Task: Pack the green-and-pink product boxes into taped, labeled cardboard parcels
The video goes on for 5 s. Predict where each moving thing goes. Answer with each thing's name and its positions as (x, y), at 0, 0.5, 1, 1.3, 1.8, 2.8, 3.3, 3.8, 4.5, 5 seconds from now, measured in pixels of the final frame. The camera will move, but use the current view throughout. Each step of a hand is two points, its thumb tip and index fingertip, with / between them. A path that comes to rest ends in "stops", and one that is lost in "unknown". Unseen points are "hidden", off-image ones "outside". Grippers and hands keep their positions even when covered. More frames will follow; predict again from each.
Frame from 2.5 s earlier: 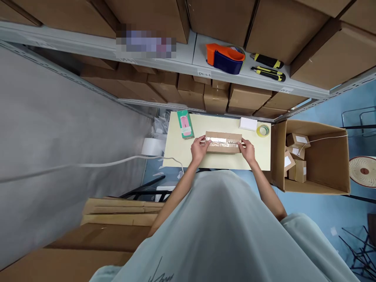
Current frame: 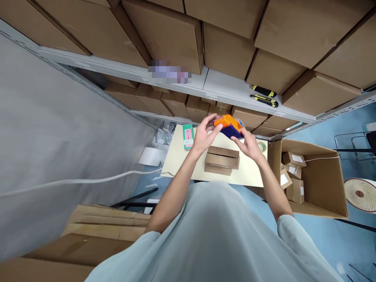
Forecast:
orange and blue tape dispenser: (229, 127) (227, 156) (222, 161) (222, 164) (223, 167) (230, 162) (231, 155) (232, 157) (236, 164) (251, 169)
left hand: (221, 124)/(217, 114) (215, 150)/(217, 151) (216, 152)/(215, 153) (214, 155)/(214, 156) (213, 157)/(213, 160) (198, 152)/(195, 155) (204, 150)/(202, 154) (210, 157)/(206, 161) (219, 166)/(220, 150) (211, 167)/(215, 151)
right hand: (231, 136)/(233, 134) (230, 168)/(236, 163) (223, 172)/(232, 169) (221, 175)/(231, 172) (222, 177)/(232, 176) (226, 164)/(236, 166) (227, 157)/(236, 158) (226, 160)/(235, 158) (231, 166)/(239, 167) (247, 171)/(255, 174)

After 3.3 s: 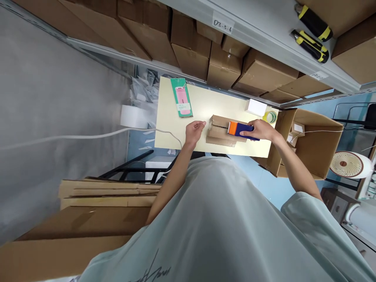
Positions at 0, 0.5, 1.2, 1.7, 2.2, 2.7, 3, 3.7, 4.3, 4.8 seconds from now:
small brown cardboard box: (223, 131) (226, 132) (235, 137) (236, 139) (236, 139) (237, 139) (240, 138) (237, 138) (232, 138) (229, 138)
orange and blue tape dispenser: (242, 130) (241, 131) (245, 139) (261, 145) (261, 146) (262, 147) (261, 145) (260, 145) (262, 146) (263, 144)
left hand: (208, 121)/(204, 125) (213, 128)/(208, 131) (224, 139)/(226, 121) (214, 140)/(220, 121) (216, 139)/(220, 122) (216, 139)/(220, 122) (224, 143)/(225, 121) (228, 147)/(236, 127) (224, 145)/(230, 126) (224, 146)/(229, 128)
right hand: (239, 134)/(249, 135) (235, 136)/(245, 133) (242, 143)/(249, 143) (258, 149)/(265, 151) (259, 150)/(266, 151) (262, 152)/(266, 152) (259, 149)/(266, 151) (259, 150)/(264, 151) (261, 150)/(267, 151) (262, 148)/(268, 149)

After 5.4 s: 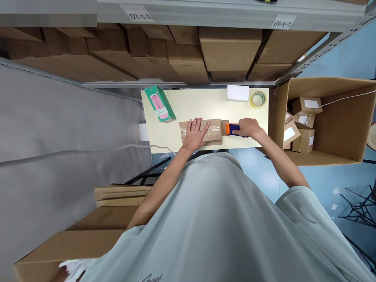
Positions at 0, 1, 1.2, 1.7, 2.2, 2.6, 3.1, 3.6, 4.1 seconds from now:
orange and blue tape dispenser: (236, 129) (215, 20) outside outside outside stops
left hand: (207, 141)/(209, 122) (207, 112)/(194, 85) (174, 14)/outside (163, 19)/outside (210, 135)/(212, 123) (215, 141)/(213, 124) (205, 146)/(201, 130) (197, 139)/(187, 124) (187, 123)/(188, 120)
right hand: (233, 133)/(240, 129) (211, 35)/(233, 22) outside outside (216, 124)/(219, 112) (218, 126)/(223, 119) (206, 141)/(206, 128) (215, 135)/(223, 123) (217, 123)/(219, 120)

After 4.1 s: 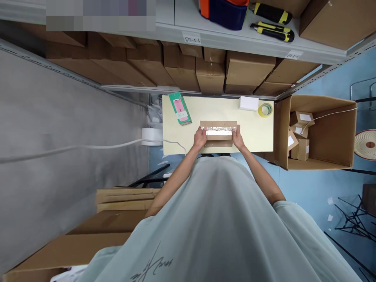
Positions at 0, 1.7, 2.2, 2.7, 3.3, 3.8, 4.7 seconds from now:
small brown cardboard box: (219, 132) (221, 123) (221, 130) (218, 130) (218, 137) (218, 133) (214, 131)
right hand: (233, 126)/(232, 124) (235, 138)/(235, 139) (236, 132)/(234, 130) (233, 128)/(233, 128) (234, 131)/(234, 128) (234, 124)/(232, 125) (232, 136)/(233, 126)

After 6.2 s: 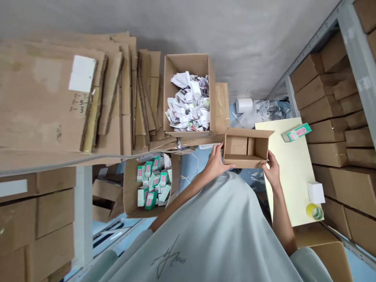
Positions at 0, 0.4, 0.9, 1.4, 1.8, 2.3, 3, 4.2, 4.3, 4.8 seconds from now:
small brown cardboard box: (246, 148) (224, 149) (210, 152) (208, 152) (209, 150) (195, 133) (191, 130) (192, 129) (193, 129) (197, 128)
cardboard carton of crumpled paper: (189, 96) (189, 96) (189, 96) (190, 97) (215, 79) (188, 76) stops
small crumpled printed paper wad: hidden hidden hidden hidden hidden hidden hidden (193, 114) (196, 123) (197, 122)
left hand: (234, 166)/(225, 142) (212, 162)/(203, 143) (189, 159)/(189, 149) (183, 161)/(183, 152) (183, 155)/(184, 146) (172, 140)/(172, 132) (171, 133)/(169, 126) (172, 131)/(171, 122) (172, 130)/(171, 123) (175, 130)/(175, 124)
right hand: (261, 161)/(265, 149) (241, 157)/(245, 145) (235, 139)/(236, 143) (206, 102)/(207, 98) (220, 97)/(222, 92) (189, 92)/(190, 92) (207, 125)/(206, 120) (183, 113)/(178, 101) (190, 126)/(185, 114) (177, 82)/(174, 70)

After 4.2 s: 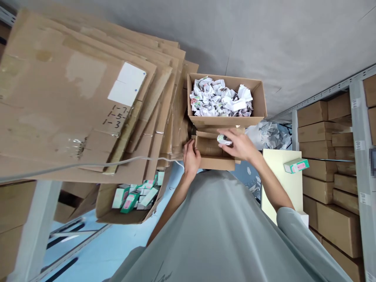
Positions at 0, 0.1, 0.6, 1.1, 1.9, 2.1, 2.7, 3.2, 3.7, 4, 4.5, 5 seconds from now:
small brown cardboard box: (214, 150) (215, 150) (217, 148) (218, 148) (216, 151) (217, 150) (218, 148) (219, 157) (260, 183) (276, 192) (285, 194) (284, 193)
crumpled white paper wad: hidden hidden hidden (217, 104) (205, 150) stops
left hand: (195, 149)/(195, 139) (196, 148)/(194, 139) (196, 147)/(196, 140) (197, 147)/(195, 138) (197, 144)/(200, 137) (198, 148)/(198, 135) (198, 149)/(197, 133) (200, 154)/(199, 139) (247, 166)/(250, 160) (267, 176)/(271, 172) (279, 179)/(283, 176) (281, 179)/(284, 175)
right hand: (222, 143)/(217, 129) (221, 153)/(217, 139) (218, 109)/(218, 97) (219, 110)/(215, 103) (219, 150)/(215, 140) (222, 121)/(219, 116) (211, 102)/(213, 98) (233, 156)/(233, 150) (278, 197)/(278, 193) (288, 210)/(287, 205) (293, 209)/(291, 206) (310, 183)/(310, 182)

